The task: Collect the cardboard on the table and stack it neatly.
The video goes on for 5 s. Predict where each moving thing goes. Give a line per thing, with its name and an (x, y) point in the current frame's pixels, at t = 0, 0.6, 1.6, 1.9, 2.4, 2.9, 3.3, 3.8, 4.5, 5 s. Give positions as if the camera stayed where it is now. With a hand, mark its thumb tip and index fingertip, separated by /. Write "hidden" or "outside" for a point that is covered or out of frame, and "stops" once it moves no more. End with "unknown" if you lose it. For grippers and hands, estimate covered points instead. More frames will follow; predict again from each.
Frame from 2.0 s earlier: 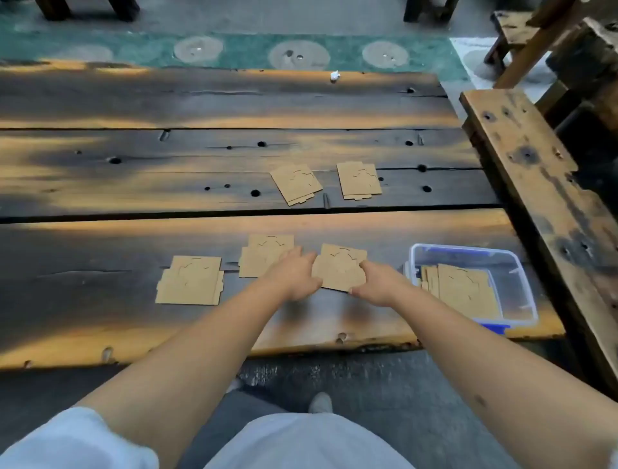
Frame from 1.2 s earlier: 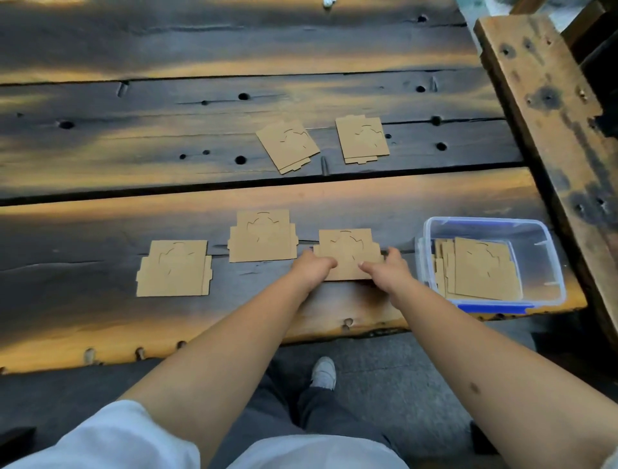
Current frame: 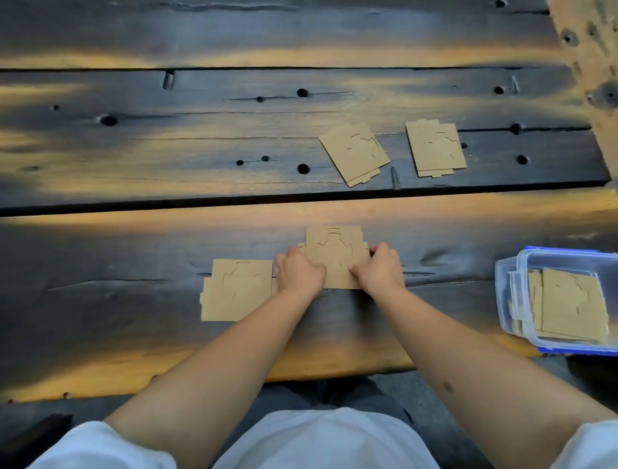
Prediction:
brown die-cut cardboard piece: (334, 258) (332, 269) (246, 294) (249, 297) (287, 288) (346, 246) (365, 199) (360, 158) stops
brown die-cut cardboard piece: (354, 153) (354, 153) (354, 153) (354, 153) (354, 153) (354, 153) (354, 153) (353, 160) (352, 170) (353, 178)
left hand: (314, 265)/(300, 259) (303, 270)/(300, 268) (210, 298)/(207, 288) (222, 296)/(213, 291) (262, 283)/(261, 269) (323, 241)/(317, 223) (343, 193)/(336, 181) (343, 153)/(335, 142) (346, 154)/(333, 138) (346, 157)/(329, 140)
right hand: (349, 263)/(369, 252) (336, 272)/(362, 253) (257, 296)/(283, 283) (259, 299)/(283, 281) (300, 289)/(314, 282) (362, 250)/(381, 226) (381, 199)/(397, 180) (373, 155)/(387, 142) (366, 158)/(385, 154) (367, 162)/(381, 157)

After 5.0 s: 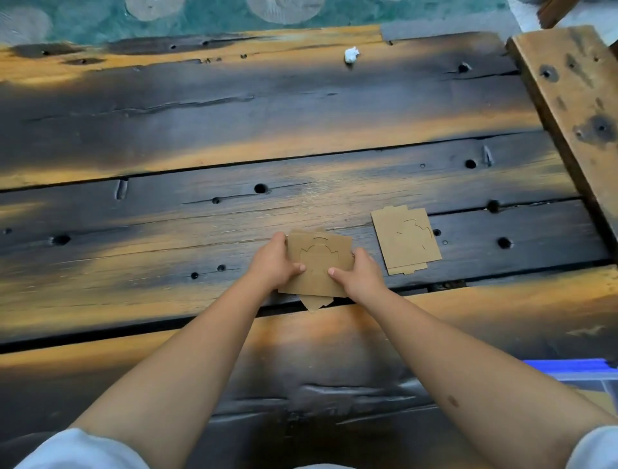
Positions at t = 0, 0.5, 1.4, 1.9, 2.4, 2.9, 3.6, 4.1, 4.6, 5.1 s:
brown die-cut cardboard piece: (318, 265) (398, 242) (387, 249) (325, 352) (313, 425) (308, 435) (302, 438) (297, 439) (308, 436) (304, 444)
left hand: (305, 264)/(286, 246) (387, 241)/(365, 219) (373, 249)/(366, 224) (299, 362)/(294, 338) (287, 443)/(280, 406) (294, 447)/(267, 403) (288, 431)/(242, 385) (278, 443)/(264, 430) (278, 448)/(270, 430) (271, 450)/(261, 433)
right hand: (329, 268)/(346, 255) (411, 246)/(434, 239) (398, 254)/(414, 236) (339, 360)/(350, 337) (331, 430)/(340, 399) (332, 432)/(342, 395) (336, 430)/(317, 397) (330, 436)/(315, 397) (330, 444)/(332, 411) (334, 460)/(339, 415)

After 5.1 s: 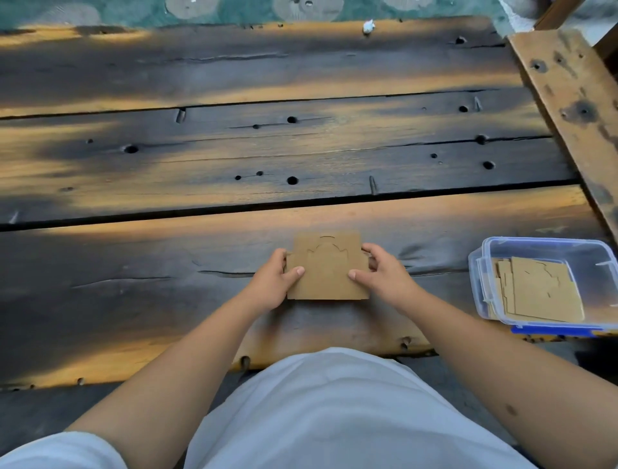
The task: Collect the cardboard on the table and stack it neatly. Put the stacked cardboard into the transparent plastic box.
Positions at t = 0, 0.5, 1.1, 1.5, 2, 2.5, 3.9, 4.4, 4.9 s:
brown die-cut cardboard piece: (327, 266) (312, 264) (308, 259) (337, 269) (460, 272) (557, 285) (543, 288) (555, 289) (555, 289)
left hand: (303, 268)/(295, 261) (281, 259)/(280, 258) (278, 255)/(277, 254) (309, 260)/(306, 262) (431, 264)/(426, 265) (538, 278)/(519, 263) (531, 280)/(517, 253) (497, 280)/(462, 234) (484, 286)/(450, 228)
right hand: (349, 273)/(353, 250) (334, 272)/(339, 249) (330, 264)/(336, 245) (358, 276)/(366, 267) (481, 277)/(488, 272) (579, 290)/(587, 286) (570, 291)/(576, 274) (521, 291)/(527, 240) (487, 299)/(504, 240)

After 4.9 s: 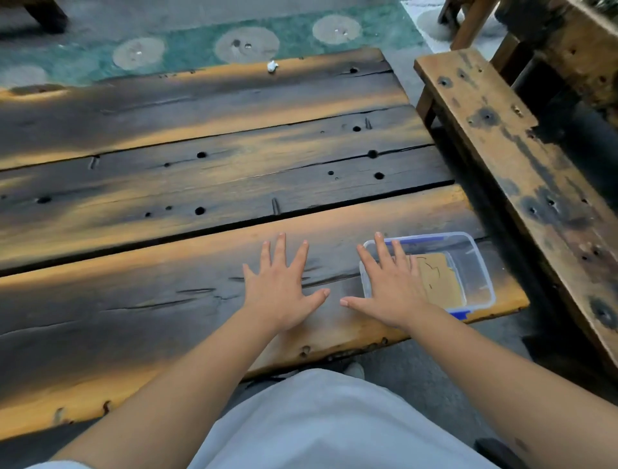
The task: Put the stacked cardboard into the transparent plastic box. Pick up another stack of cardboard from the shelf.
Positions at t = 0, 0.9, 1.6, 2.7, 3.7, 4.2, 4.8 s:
left hand: (328, 287)/(304, 238) (482, 403)/(495, 329) outside unknown
right hand: (340, 298)/(360, 243) (473, 397)/(538, 378) outside unknown

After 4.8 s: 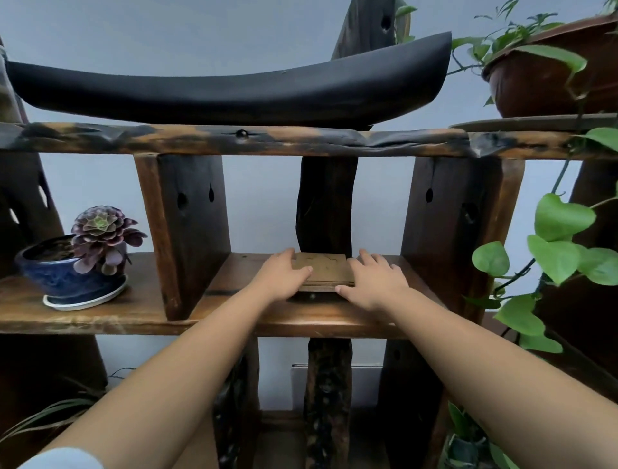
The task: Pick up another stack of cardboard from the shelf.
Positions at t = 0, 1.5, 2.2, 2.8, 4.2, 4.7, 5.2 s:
stack of brown cardboard: (322, 271) (327, 264) (326, 265) (328, 299) (321, 466) outside outside
left hand: (310, 266)/(293, 248) (312, 278)/(301, 244) (309, 271)/(298, 258) (308, 308)/(297, 293) outside outside outside
right hand: (335, 285)/(348, 257) (341, 279)/(359, 243) (336, 275)/(357, 248) (342, 316)/(343, 295) outside/(357, 464) outside outside

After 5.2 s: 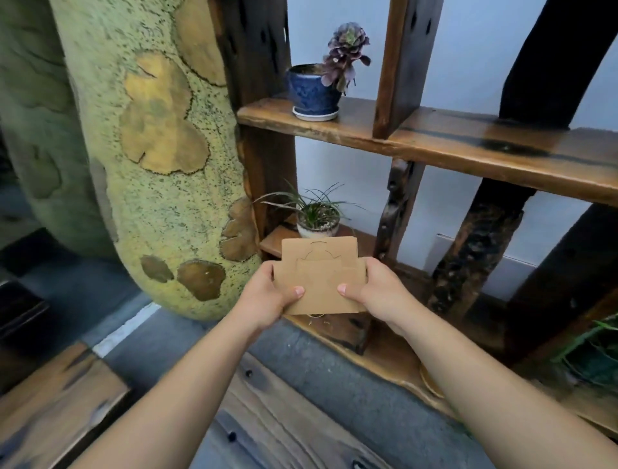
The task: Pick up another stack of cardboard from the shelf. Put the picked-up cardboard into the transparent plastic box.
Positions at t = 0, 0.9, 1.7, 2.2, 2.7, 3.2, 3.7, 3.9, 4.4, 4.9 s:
stack of brown cardboard: (321, 276) outside outside hidden hidden outside outside outside outside outside
left hand: (302, 289)/(290, 269) outside unknown
right hand: (337, 285)/(347, 266) outside outside unknown

